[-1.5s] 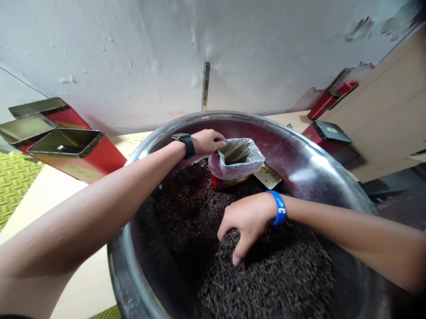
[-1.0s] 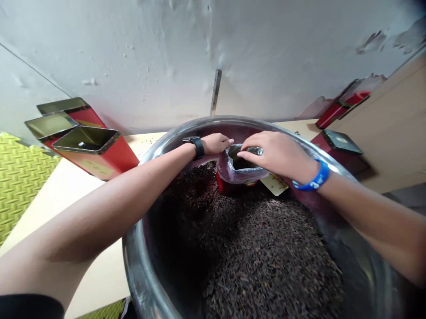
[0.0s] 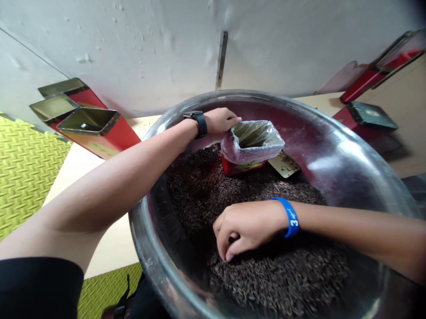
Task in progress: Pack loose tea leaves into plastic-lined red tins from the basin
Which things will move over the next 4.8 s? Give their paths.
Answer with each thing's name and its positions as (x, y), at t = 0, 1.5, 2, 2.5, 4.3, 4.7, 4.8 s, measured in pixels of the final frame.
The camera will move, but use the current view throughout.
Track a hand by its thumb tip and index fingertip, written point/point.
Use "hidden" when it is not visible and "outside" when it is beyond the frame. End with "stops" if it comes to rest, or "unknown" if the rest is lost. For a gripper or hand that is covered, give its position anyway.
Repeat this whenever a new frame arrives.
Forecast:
right hand: (231, 262)/(226, 261) (264, 131)/(254, 135) (264, 129)/(253, 130) (269, 132)/(268, 130) unknown

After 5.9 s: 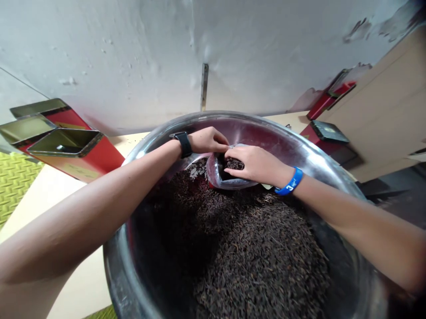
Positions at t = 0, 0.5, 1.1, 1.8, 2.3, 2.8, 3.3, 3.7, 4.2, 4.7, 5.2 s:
red tin with plastic liner: (230, 173) (235, 168) (235, 166) (231, 168) (233, 165) (232, 166) (225, 171) (234, 167) (235, 168) (231, 161) (235, 168)
right hand: (228, 170)/(225, 162) (234, 285)/(196, 234) (230, 282)/(218, 256) (234, 161)/(227, 155) (228, 267)/(220, 227) (224, 246)/(217, 225) (226, 173)/(222, 165) (242, 299)/(213, 243) (231, 251)/(214, 240) (220, 191)/(214, 186) (200, 229)/(196, 191)

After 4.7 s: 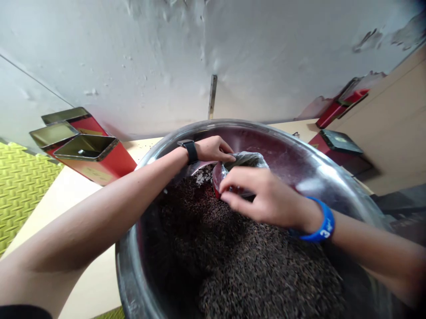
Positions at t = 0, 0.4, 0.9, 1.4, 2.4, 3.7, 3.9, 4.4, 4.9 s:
red tin with plastic liner: (237, 168) (242, 176) (241, 176) (240, 176) (240, 176) (239, 177) (238, 177) (235, 174) (235, 174)
right hand: (227, 199)/(221, 194) (205, 236)/(202, 197) (180, 184)/(181, 182) unknown

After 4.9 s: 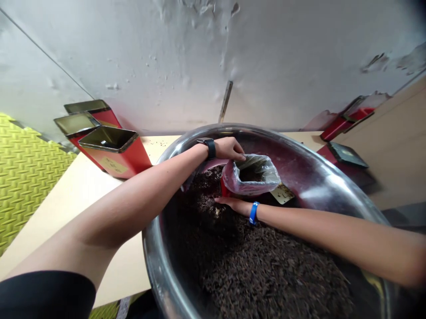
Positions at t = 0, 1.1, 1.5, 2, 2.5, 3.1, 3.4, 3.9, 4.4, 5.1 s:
red tin with plastic liner: (250, 176) (252, 180) (252, 181) (245, 182) (251, 185) (253, 186) (251, 186) (250, 186) (255, 182) (256, 182)
left hand: (244, 161)/(244, 158) (245, 163)/(245, 161) (246, 164)/(244, 162) (247, 164)/(245, 163) (256, 167)/(250, 166) (266, 174)/(253, 168) (261, 173)/(252, 167) (252, 167)/(250, 166) stops

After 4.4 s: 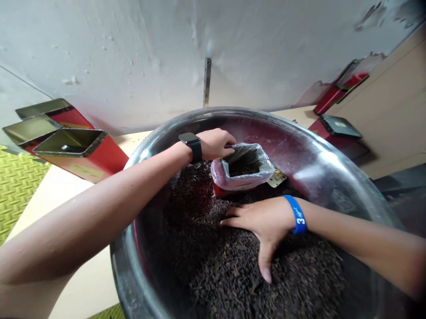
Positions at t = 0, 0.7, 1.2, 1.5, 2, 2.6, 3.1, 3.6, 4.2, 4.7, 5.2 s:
left hand: (235, 152)/(232, 152) (234, 153)/(233, 152) (233, 153)/(233, 152) (233, 153)/(233, 152) (232, 153)/(233, 152) (234, 150)/(236, 149) (243, 149)/(245, 151) (246, 148)/(244, 150) (245, 155)/(238, 157) stops
right hand: (270, 281)/(223, 225) (239, 236)/(234, 238) (238, 245)/(236, 248) (235, 231)/(228, 232) (239, 197)/(231, 199) (249, 157)/(239, 156) (251, 153)/(246, 145) (252, 150)/(250, 156) (252, 155)/(253, 164) (250, 156)/(253, 165) (250, 157)/(248, 165)

